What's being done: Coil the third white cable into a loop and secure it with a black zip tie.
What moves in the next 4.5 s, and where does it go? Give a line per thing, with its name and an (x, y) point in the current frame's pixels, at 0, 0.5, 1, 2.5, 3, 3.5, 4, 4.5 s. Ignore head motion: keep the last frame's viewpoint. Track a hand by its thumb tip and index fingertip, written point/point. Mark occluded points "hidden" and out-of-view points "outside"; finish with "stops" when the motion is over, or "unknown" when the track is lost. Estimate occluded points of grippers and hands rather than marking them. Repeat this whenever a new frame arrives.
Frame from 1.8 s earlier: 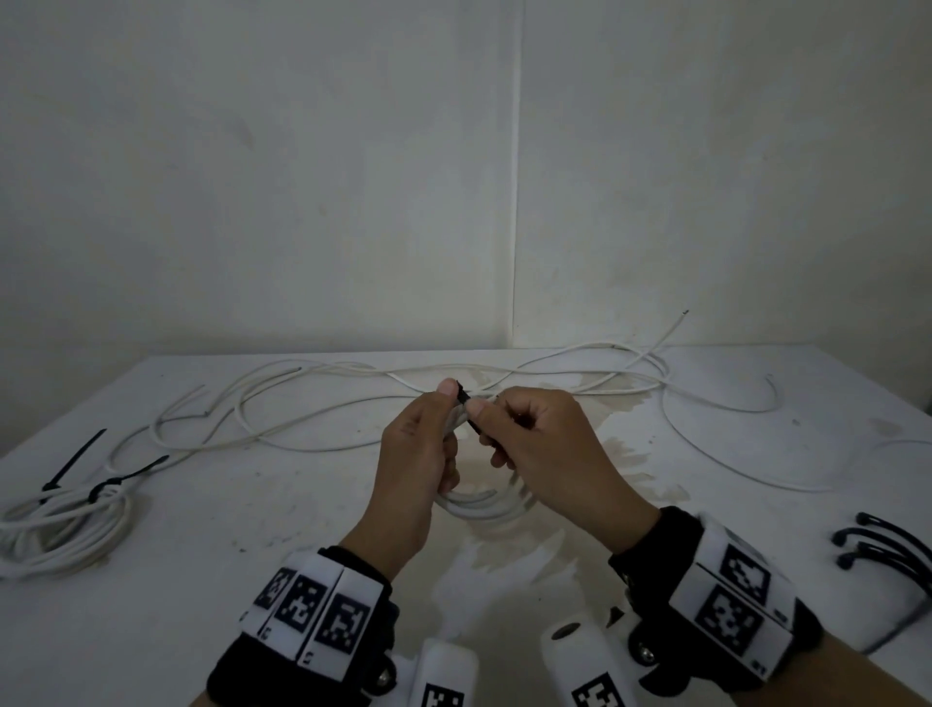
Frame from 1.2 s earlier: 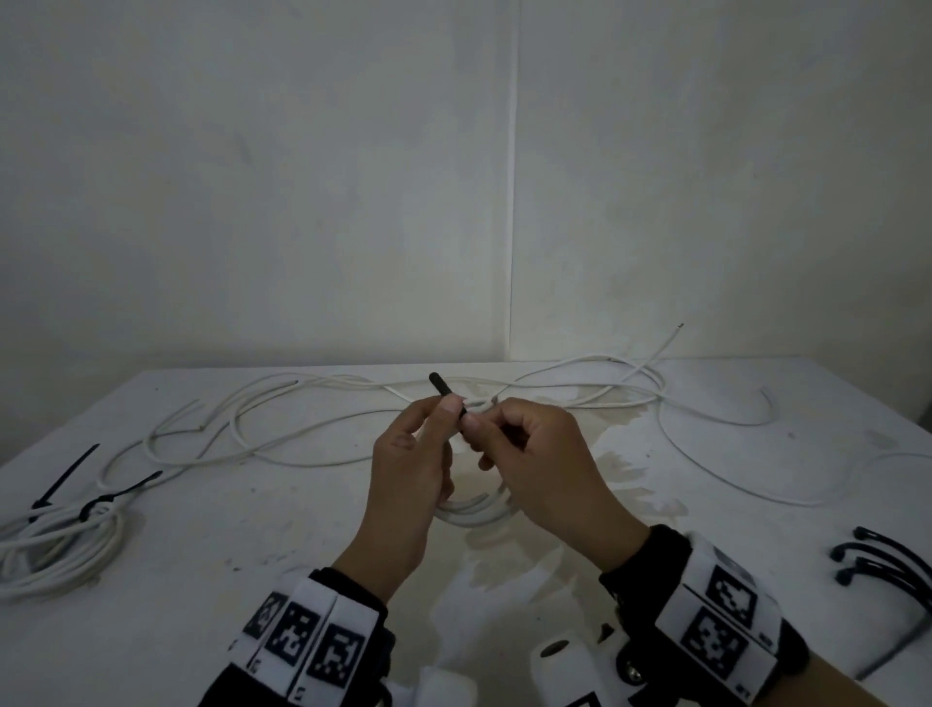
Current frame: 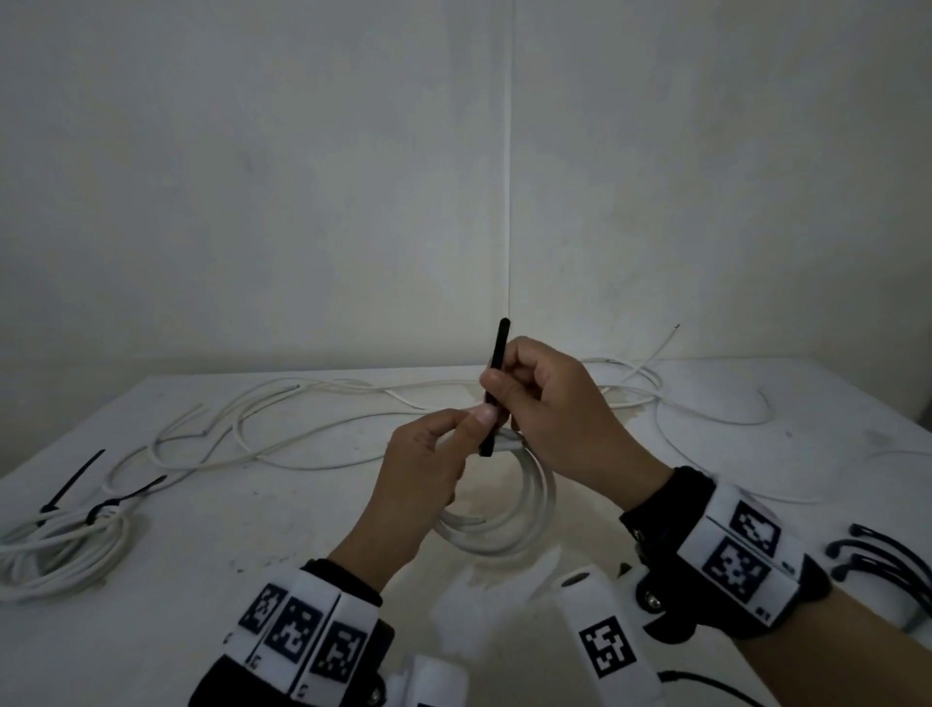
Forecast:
white cable: (499, 503) (492, 514) (458, 456) (365, 437) (386, 458) (387, 471) (386, 471) (384, 459)
black zip tie: (495, 386) (490, 390) (465, 365) (375, 356) (409, 372) (407, 379) (403, 376) (400, 374)
left hand: (487, 402)/(503, 432) (479, 412)/(493, 450) (411, 398)/(452, 414) (326, 391)/(350, 411) (347, 399)/(386, 401) (369, 411)/(385, 429) (379, 407)/(391, 431) (350, 405)/(376, 431)
right hand: (479, 370)/(491, 385) (477, 366)/(486, 386) (490, 374)/(472, 408) (428, 429)/(410, 437) (442, 407)/(431, 364) (445, 404)/(407, 400) (439, 402)/(401, 398) (438, 388)/(394, 393)

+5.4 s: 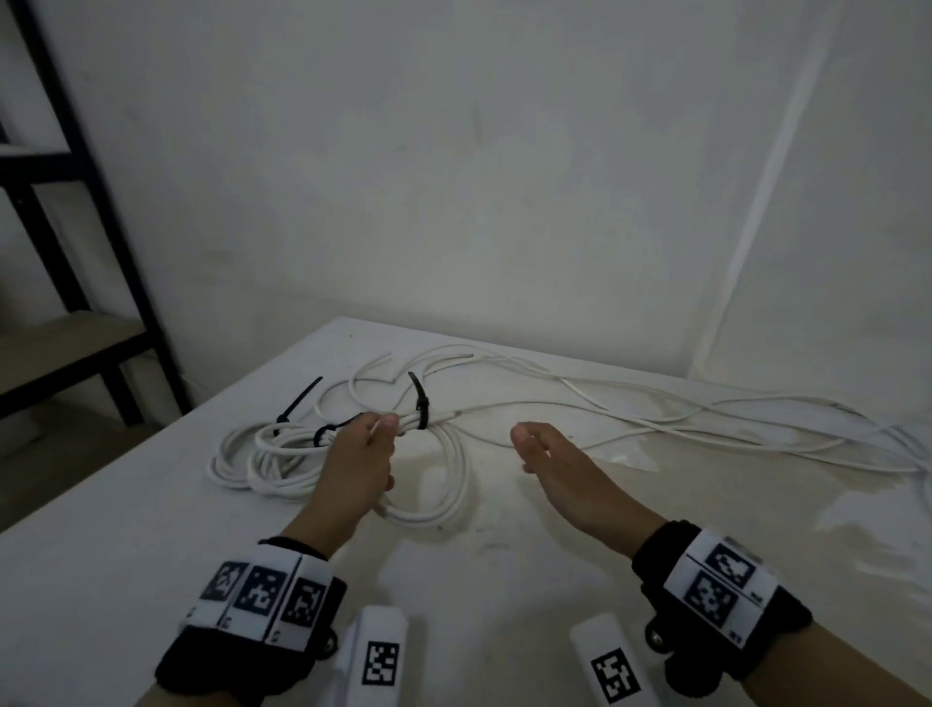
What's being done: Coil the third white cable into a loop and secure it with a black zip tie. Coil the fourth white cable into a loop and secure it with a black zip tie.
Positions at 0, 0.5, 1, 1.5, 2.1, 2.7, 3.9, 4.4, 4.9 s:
white cable: (419, 471) (339, 478) (347, 489) (340, 476) stops
black zip tie: (421, 402) (348, 422) (354, 436) stops
white cable: hidden hidden hidden hidden (557, 368) (553, 365) (673, 291) (689, 256) (660, 390)
left hand: (390, 412)/(405, 434) (324, 421)/(319, 435) (327, 430)/(311, 447) (413, 376)/(403, 382) (494, 409)/(483, 388) (515, 392)/(504, 351) (518, 273)/(517, 304) (632, 298)/(657, 321) (597, 332)/(626, 342)
right hand: (516, 421)/(510, 420) (514, 428)/(515, 432) (528, 432)/(526, 434) (560, 429)/(564, 419) (560, 409)/(566, 387) (568, 396)/(570, 397) (816, 327)/(812, 327) (731, 378)/(701, 379) (724, 406)/(687, 424)

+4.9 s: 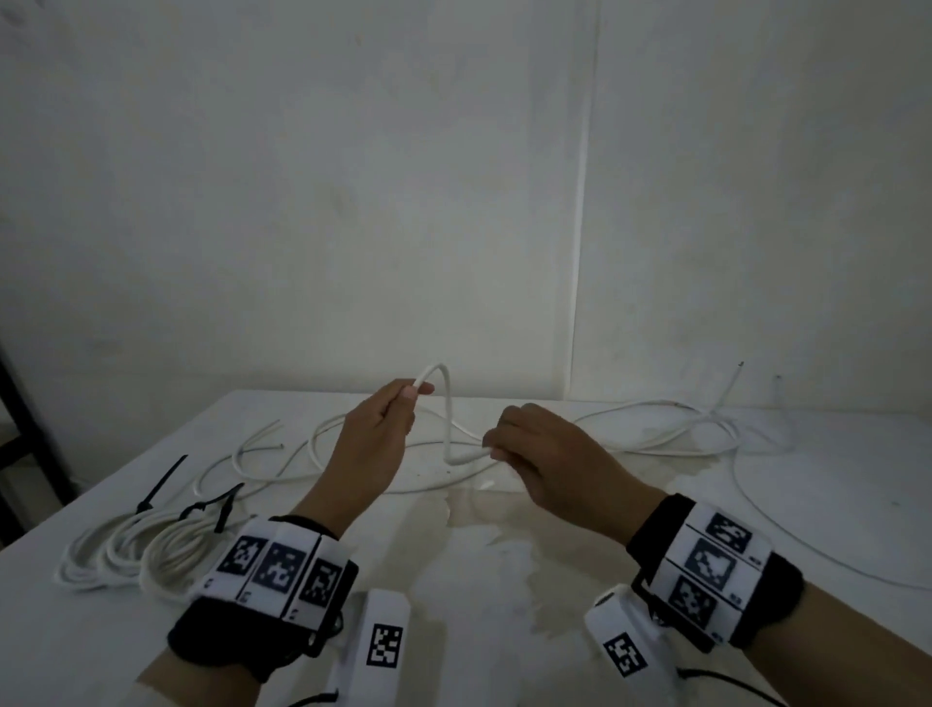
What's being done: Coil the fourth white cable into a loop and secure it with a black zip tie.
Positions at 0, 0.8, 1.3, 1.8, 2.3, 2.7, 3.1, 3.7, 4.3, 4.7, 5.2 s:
white cable: (449, 423) (500, 472) (498, 465) (507, 467) (495, 450) (511, 458) (519, 458) (491, 465) (515, 466) (515, 467) (484, 446)
left hand: (404, 380)/(433, 384) (483, 403)/(515, 443) (484, 405)/(485, 450) (492, 402)/(495, 432) (465, 391)/(483, 417) (452, 406)/(473, 430) (471, 437)/(471, 435) (465, 433)/(450, 448) (483, 422)/(478, 466) (472, 426)/(498, 476) (446, 401)/(457, 435)
right hand: (491, 428)/(486, 446) (505, 404)/(496, 428) (512, 406)/(502, 421) (517, 404)/(509, 420) (519, 399)/(507, 425) (515, 401)/(511, 431) (520, 401)/(524, 440) (511, 421)/(518, 445) (530, 414)/(537, 437) (533, 413)/(535, 428) (549, 409)/(551, 418)

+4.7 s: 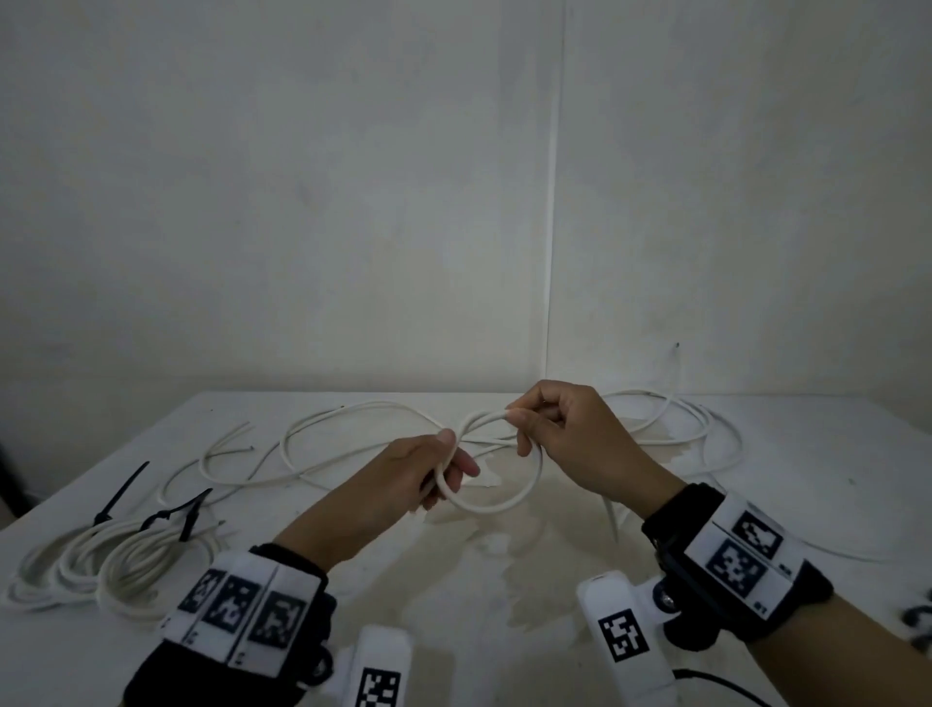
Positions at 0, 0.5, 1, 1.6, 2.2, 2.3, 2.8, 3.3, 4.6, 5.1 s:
white cable: (489, 462) (458, 441) (391, 426) (420, 428) (468, 468) (471, 471) (472, 461) (479, 439) (432, 413) (469, 470)
left hand: (446, 422)/(473, 472) (418, 398)/(431, 432) (360, 392)/(353, 422) (403, 394)/(418, 439) (452, 413)/(450, 462) (450, 408)/(437, 452) (447, 406)/(442, 453) (452, 385)/(438, 427) (404, 378)/(426, 422) (459, 411)/(463, 463)
right hand: (507, 407)/(509, 421) (523, 403)/(525, 411) (539, 417)/(537, 407) (431, 470)/(424, 470) (463, 408)/(462, 415) (470, 398)/(462, 426) (468, 394)/(467, 425) (496, 381)/(480, 412) (430, 475)/(427, 474) (472, 418)/(483, 416)

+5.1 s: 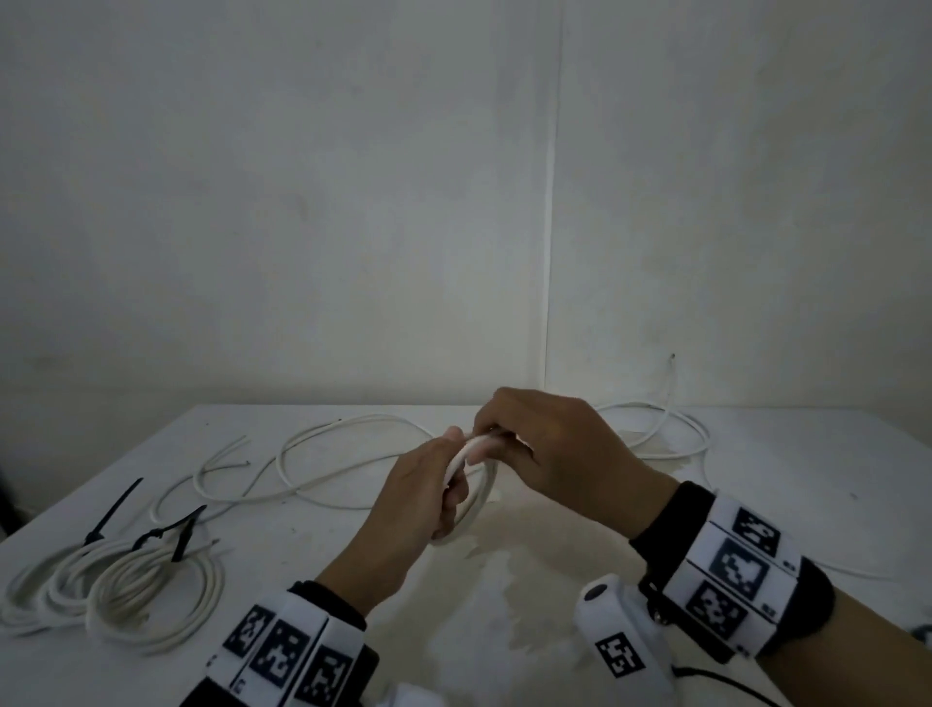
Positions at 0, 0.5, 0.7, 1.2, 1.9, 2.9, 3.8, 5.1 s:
white cable: (469, 488) (494, 489) (487, 475) (477, 450) (490, 477) (496, 462) (484, 472) (494, 457)
left hand: (458, 428)/(463, 481) (470, 421)/(464, 479) (450, 410)/(445, 468) (432, 395)/(443, 454) (458, 409)/(444, 463) (445, 401)/(443, 453) (437, 407)/(438, 454) (464, 416)/(475, 462)
right hand: (472, 436)/(482, 433) (514, 401)/(505, 411) (516, 414)/(503, 437) (496, 413)/(491, 432) (494, 421)/(494, 440) (529, 406)/(526, 425) (493, 443)/(491, 454) (513, 408)/(503, 405)

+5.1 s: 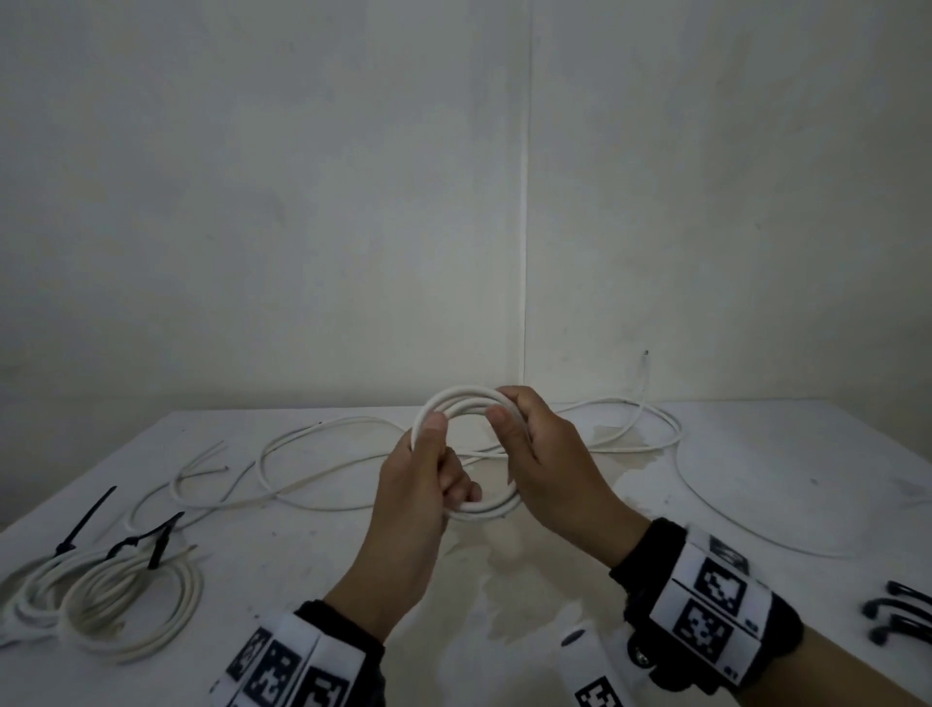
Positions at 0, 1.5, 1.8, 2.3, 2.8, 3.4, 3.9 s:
white cable: (469, 452) (481, 458) (499, 468) (535, 512) (614, 511) (678, 532) (638, 514)
black zip tie: (912, 592) (912, 592) (912, 592) (912, 592) (912, 592) outside outside
left hand: (440, 413)/(450, 457) (426, 408)/(442, 457) (448, 438)/(486, 478) (517, 428)/(505, 483) (607, 459)/(609, 489) (659, 481)/(650, 513) (620, 468)/(611, 494)
right hand: (486, 403)/(478, 401) (530, 402)/(488, 432) (535, 388)/(525, 436) (533, 425)/(500, 433) (620, 435)/(590, 435) (907, 600)/outside (922, 594)/(926, 599)

